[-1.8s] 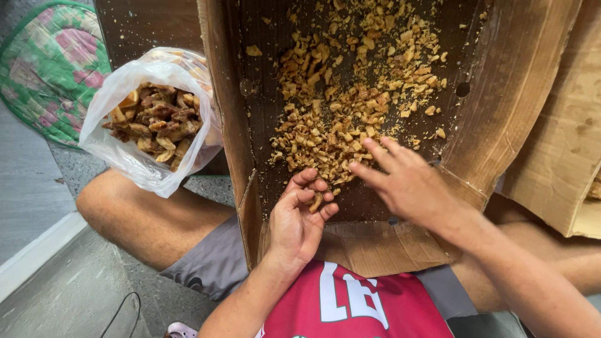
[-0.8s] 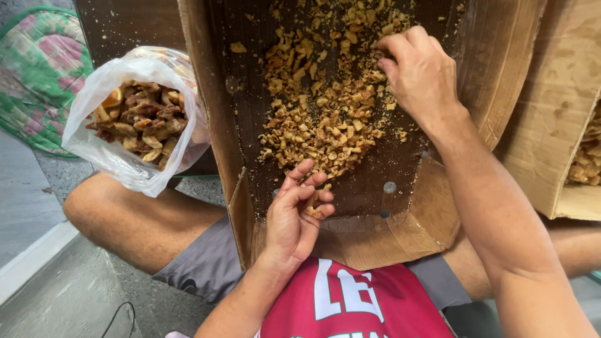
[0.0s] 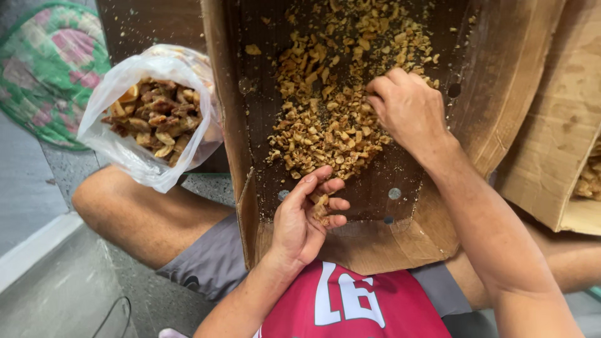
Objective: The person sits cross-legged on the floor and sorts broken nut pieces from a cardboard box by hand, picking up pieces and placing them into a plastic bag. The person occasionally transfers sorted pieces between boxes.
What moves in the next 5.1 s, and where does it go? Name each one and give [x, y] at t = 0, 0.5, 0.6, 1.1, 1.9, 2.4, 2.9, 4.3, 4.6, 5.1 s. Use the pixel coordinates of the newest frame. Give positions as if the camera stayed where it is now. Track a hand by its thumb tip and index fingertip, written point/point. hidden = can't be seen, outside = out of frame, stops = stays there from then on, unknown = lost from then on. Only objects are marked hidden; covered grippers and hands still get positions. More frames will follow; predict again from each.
handful of golden-brown nut pieces: [321, 207] [331, 210] [327, 212] [310, 212] [305, 216] [310, 217] [287, 214] [311, 212] stops
left hand: [308, 180]/[327, 172] [313, 181]/[338, 176] [312, 183]/[337, 181] [297, 183]/[319, 180] [291, 187]/[311, 196] [295, 186]/[316, 194] [267, 183]/[287, 191] [291, 187]/[315, 182] [303, 188]/[326, 190] [300, 188]/[321, 190]
right hand: [368, 97]/[373, 89] [365, 182]/[358, 166] [379, 126]/[373, 116] [398, 72]/[395, 66] [355, 121]/[355, 118] [389, 132]/[381, 128] [347, 171]/[304, 172] [368, 165]/[378, 151] [375, 180]/[378, 168] [375, 154]/[380, 149]

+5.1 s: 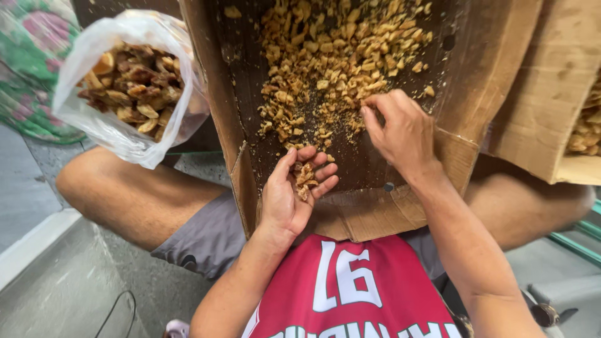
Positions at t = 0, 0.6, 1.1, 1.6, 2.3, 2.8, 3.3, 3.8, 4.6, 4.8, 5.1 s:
handful of golden-brown nut pieces: [304, 179] [305, 185] [288, 183] [300, 182] [304, 180] [306, 185] [303, 184] [302, 184] [300, 199] [303, 197] [301, 193]
left hand: [290, 151]/[311, 151] [292, 155]/[310, 160] [273, 154]/[291, 158] [290, 152]/[307, 159] [295, 152]/[312, 157] [295, 153]/[315, 158] [289, 155]/[309, 159] [287, 157]/[309, 151] [288, 170]/[311, 166] [291, 167]/[314, 162] [292, 167]/[313, 157]
right hand: [365, 109]/[370, 104] [383, 160]/[386, 142] [391, 149]/[403, 116] [409, 89]/[435, 55] [355, 56]/[373, 23] [336, 127]/[304, 115] [428, 73]/[422, 60] [353, 116]/[363, 99] [368, 62]/[365, 45] [332, 113]/[325, 98] [371, 76]/[373, 42]

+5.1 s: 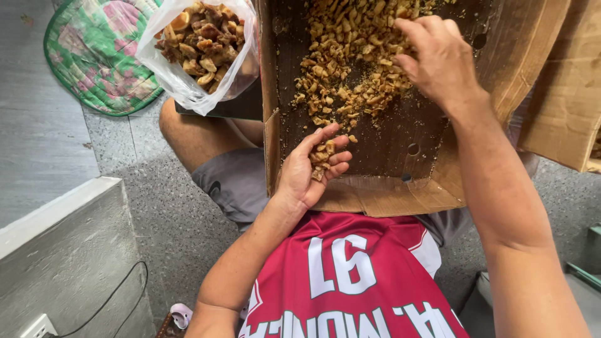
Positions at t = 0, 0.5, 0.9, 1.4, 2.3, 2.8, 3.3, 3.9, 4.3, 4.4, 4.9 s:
handful of golden-brown nut pieces: [321, 159] [323, 154] [322, 153] [322, 155] [322, 156] [324, 178] [322, 173] [322, 170] stops
left hand: [316, 131]/[336, 127] [322, 135]/[335, 122] [320, 134]/[333, 122] [320, 135]/[334, 122] [312, 129]/[335, 128] [315, 146]/[340, 154] [309, 144]/[333, 147] [312, 141]/[333, 144] [307, 142]/[328, 144] stops
right hand: [395, 61]/[398, 30] [384, 50]/[381, 39] [411, 36]/[408, 37] [430, 46]/[424, 35] [343, 129]/[327, 117] [372, 65]/[371, 46] [331, 102]/[325, 93] [414, 103]/[401, 105] [391, 80]/[400, 60] [369, 90]/[372, 73] [355, 87]/[350, 72]

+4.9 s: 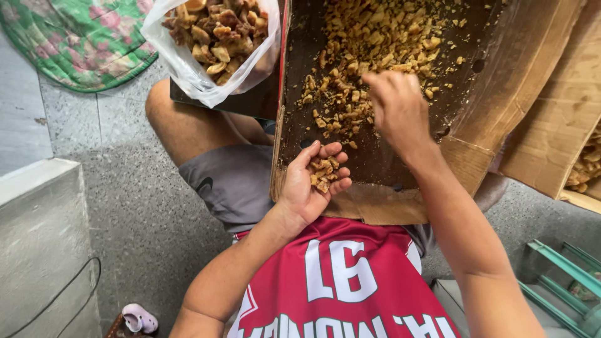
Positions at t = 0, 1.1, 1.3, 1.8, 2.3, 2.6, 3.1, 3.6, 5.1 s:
handful of golden-brown nut pieces: [324, 173] [323, 173] [324, 173] [323, 174] [343, 163] [354, 165] hidden hidden hidden
left hand: [315, 143]/[336, 147] [314, 143]/[336, 146] [316, 144]/[338, 147] [315, 145]/[337, 148] [332, 137]/[356, 136] [355, 130]/[377, 131] outside [347, 115]/[351, 104] [364, 122]/[379, 111]
right hand: [369, 94]/[366, 78] [348, 114]/[345, 96] [354, 90]/[350, 68] [341, 63]/[336, 54] [385, 148]/[385, 135] [417, 154]/[418, 139] [417, 142]/[422, 131] [419, 148]/[421, 131] [411, 86]/[406, 77]

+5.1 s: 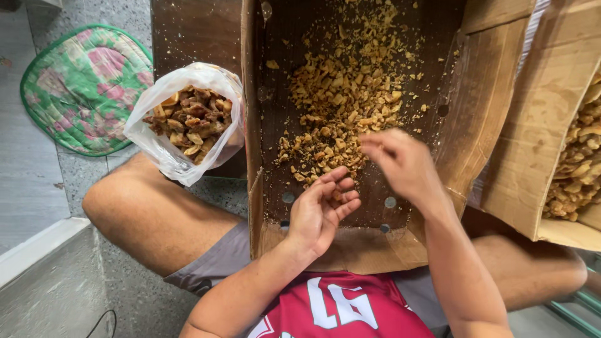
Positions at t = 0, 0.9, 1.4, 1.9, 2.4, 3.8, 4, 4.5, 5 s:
small handful of brown nut pieces: [335, 196] [331, 192] [329, 189] [327, 194] [321, 194] [340, 217] [343, 219] stops
left hand: [329, 181]/[343, 169] [325, 184]/[334, 169] [314, 174]/[333, 164] [321, 183]/[334, 171] [312, 182]/[321, 168] [345, 203]/[358, 190] [348, 207]/[363, 195] [350, 210]/[366, 201] [348, 210]/[364, 201]
right hand: [366, 149]/[363, 139] [376, 94]/[377, 82] [354, 158]/[352, 145] [334, 161]/[326, 131] [368, 152]/[359, 135] [355, 132]/[358, 109] [338, 141]/[340, 127] [349, 149]/[347, 131] [373, 148]/[376, 134]

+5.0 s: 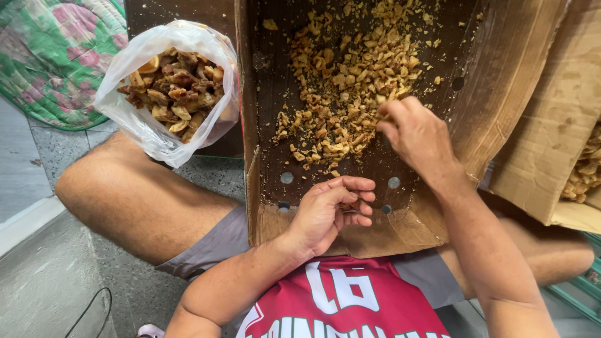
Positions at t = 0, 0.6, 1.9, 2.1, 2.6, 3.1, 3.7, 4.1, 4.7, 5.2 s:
small handful of brown nut pieces: [347, 207] [348, 206] [339, 203] [335, 201] [323, 179] [336, 183] hidden hidden hidden hidden
left hand: [353, 195]/[370, 185] [352, 195]/[369, 187] [344, 191]/[359, 183] [339, 187]/[354, 179] [303, 156]/[331, 150] [316, 158]/[339, 152] [473, 113]/[471, 82] [317, 178]/[326, 163] [300, 183]/[311, 167] [303, 181]/[315, 166]
right hand: [381, 124]/[385, 108] [383, 122]/[386, 118] [323, 53]/[323, 39] [333, 50]/[339, 37] [317, 73]/[314, 60] [375, 191]/[374, 169] [442, 202]/[444, 186] [415, 170]/[413, 156] [352, 160]/[343, 134] [341, 130]/[335, 124]

